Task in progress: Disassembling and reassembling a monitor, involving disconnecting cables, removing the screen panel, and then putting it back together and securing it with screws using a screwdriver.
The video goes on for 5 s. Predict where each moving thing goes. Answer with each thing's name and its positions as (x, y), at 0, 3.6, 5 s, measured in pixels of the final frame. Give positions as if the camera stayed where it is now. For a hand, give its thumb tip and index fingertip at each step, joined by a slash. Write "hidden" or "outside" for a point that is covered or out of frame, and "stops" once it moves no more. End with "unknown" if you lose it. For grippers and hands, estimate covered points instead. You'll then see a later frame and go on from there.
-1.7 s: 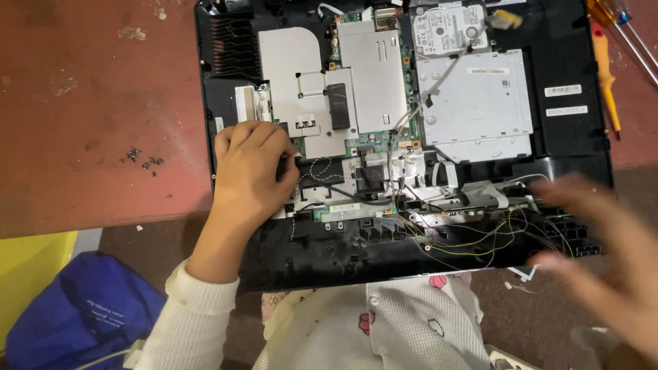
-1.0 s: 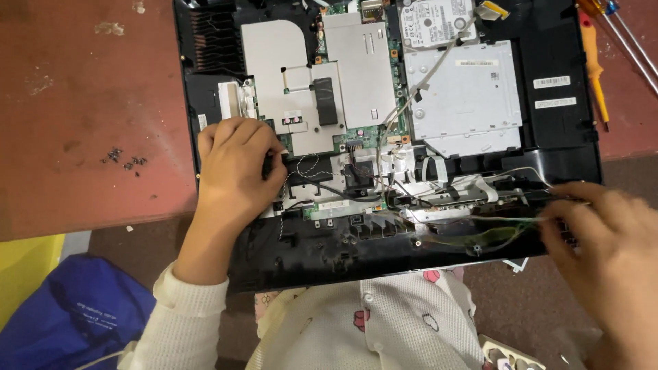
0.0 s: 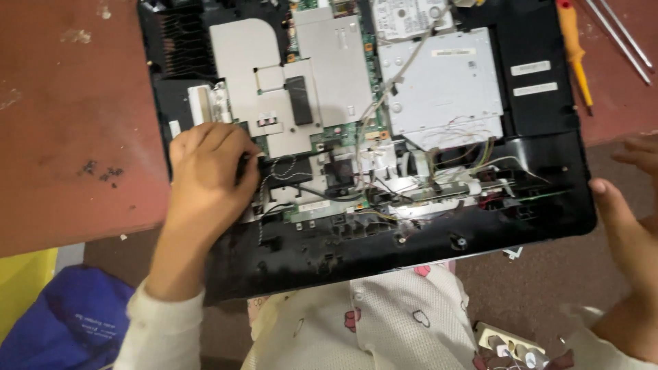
LCD screen panel with metal back: hidden outside (326, 61)
left hand: (250, 161)/(252, 158) outside unknown

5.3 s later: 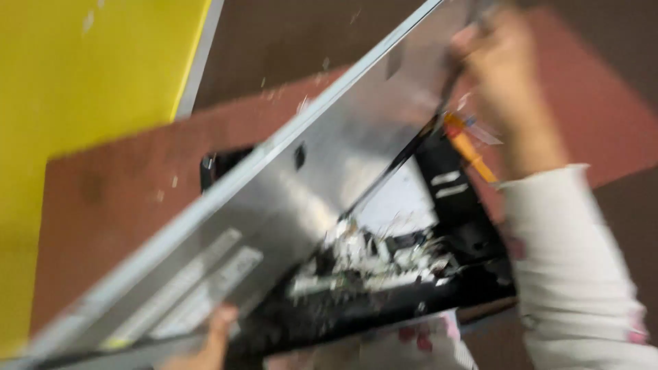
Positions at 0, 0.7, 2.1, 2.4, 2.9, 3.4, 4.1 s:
LCD screen panel with metal back: (283, 195) (294, 197) (325, 194) (303, 195) (301, 206) (303, 203) (300, 194)
bundle of thin multicolored wires: hidden (407, 239) (397, 244) (375, 265) (397, 247) (365, 261) (382, 238)
right hand: (460, 36)/(470, 31) (521, 144)/(507, 129) (415, 272)/(420, 259) (384, 292)/(384, 272) (423, 246)/(431, 229) (375, 238)/(355, 233) (416, 224)/(401, 220)

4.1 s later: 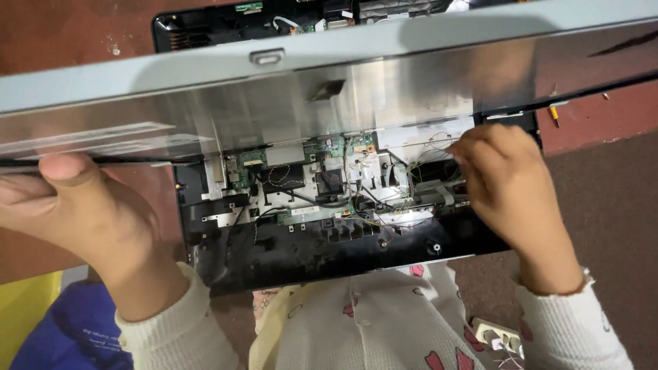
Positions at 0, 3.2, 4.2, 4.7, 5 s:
LCD screen panel with metal back: (329, 90) (651, 135) (609, 140) (393, 105) (334, 47)
bundle of thin multicolored wires: (427, 170) hidden hidden outside outside
right hand: (469, 155)/(451, 147) outside outside outside unknown

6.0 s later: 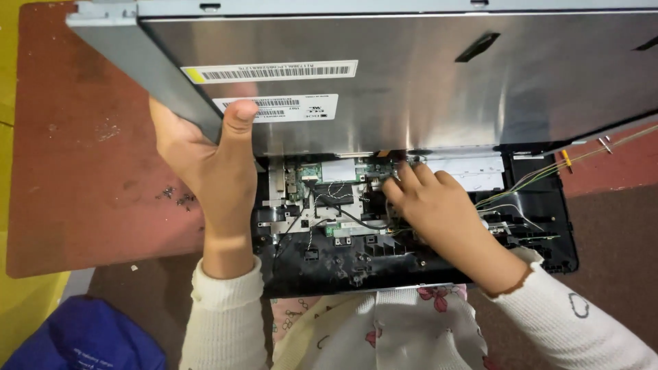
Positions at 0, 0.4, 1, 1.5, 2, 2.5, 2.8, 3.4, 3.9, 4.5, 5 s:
LCD screen panel with metal back: (411, 82) (416, 93) (416, 88) (417, 96) (411, 65) (411, 81) (417, 83) (414, 104) (416, 71) (402, 76) (390, 89)
grey display cable with yellow-taped connector: hidden hidden hidden (289, 176) (330, 168) (341, 206) (326, 271) (350, 255) (327, 181) (425, 180) (414, 179)
left hand: (244, 94)/(191, 66) (243, 130)/(211, 133) (278, 165)/(285, 163) (265, 167)/(278, 175) (265, 134)/(270, 144) (300, 168)/(279, 146) (226, 242)/(287, 161) (286, 164)/(281, 164) (276, 137)/(274, 143) (281, 143)/(278, 141) (269, 129)/(273, 136)
right hand: (419, 198)/(401, 191) (368, 226)/(368, 220) (235, 252)/(215, 232) (313, 176)/(319, 152) (403, 198)/(398, 170) (375, 171)/(372, 161) (375, 169)/(369, 172) (334, 180)/(304, 159) (275, 231)/(279, 203) (376, 158)/(360, 153) (372, 145)/(353, 150)

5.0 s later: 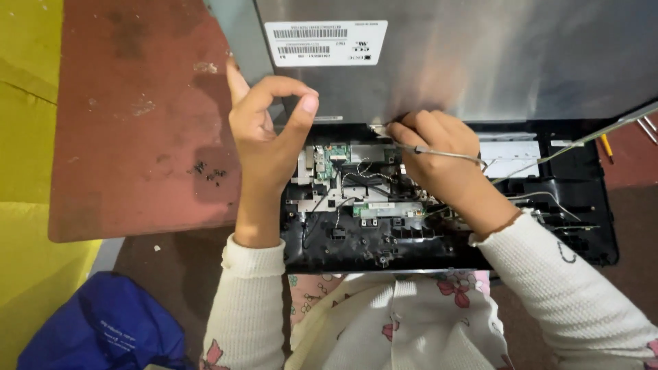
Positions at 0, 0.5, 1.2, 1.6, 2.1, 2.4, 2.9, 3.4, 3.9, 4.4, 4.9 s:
LCD screen panel with metal back: (442, 51) (444, 54) (438, 47) (433, 63) (447, 78) (450, 77) (445, 79) (445, 75) (452, 73) (448, 78) (446, 76)
grey display cable with yellow-taped connector: (452, 155) (451, 165) (450, 154) (453, 134) (453, 113) (449, 121) (443, 137) (445, 152) (459, 141) (457, 140) (454, 138)
left hand: (313, 94)/(314, 103) (311, 93)/(312, 104) (312, 91)/(313, 104) (309, 79)/(306, 91) (306, 73)/(304, 88) (306, 75)/(304, 89) (307, 71)/(305, 85) (307, 78)/(306, 93) stops
right hand: (409, 119)/(389, 125) (391, 130)/(390, 126) (409, 118)/(390, 123) (411, 110)/(390, 119) (404, 111)/(390, 118) (405, 105)/(392, 115) (411, 114)/(387, 117) (392, 120)/(387, 122) (412, 130)/(406, 114) (435, 125)/(405, 118) (412, 117)/(398, 121)

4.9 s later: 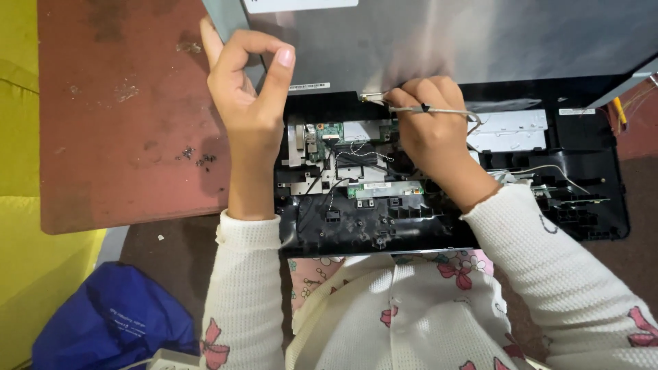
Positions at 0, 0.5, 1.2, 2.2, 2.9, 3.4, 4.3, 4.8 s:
LCD screen panel with metal back: (437, 36) (445, 14) (442, 16) (421, 48) (398, 105) (392, 129) (387, 145) (391, 172)
grey display cable with yellow-taped connector: (452, 111) (432, 130) (432, 130) (432, 130) (432, 130) hidden hidden hidden
bundle of thin multicolored wires: (632, 103) (632, 103) outside (614, 157) (544, 172) (536, 169) (591, 183) hidden
left hand: (286, 49)/(286, 65) (291, 56)/(286, 69) (281, 69)/(271, 81) (278, 89)/(278, 97) (279, 114)/(275, 139) (266, 106)/(255, 109) (247, 120)/(248, 108) (243, 115)/(242, 113)
right hand: (406, 89)/(391, 95) (439, 209)/(422, 161) (644, 170)/outside (439, 214)/(440, 207) (413, 202)/(419, 202) (411, 202)/(417, 201) (423, 200)/(442, 212) (421, 202)/(442, 217)

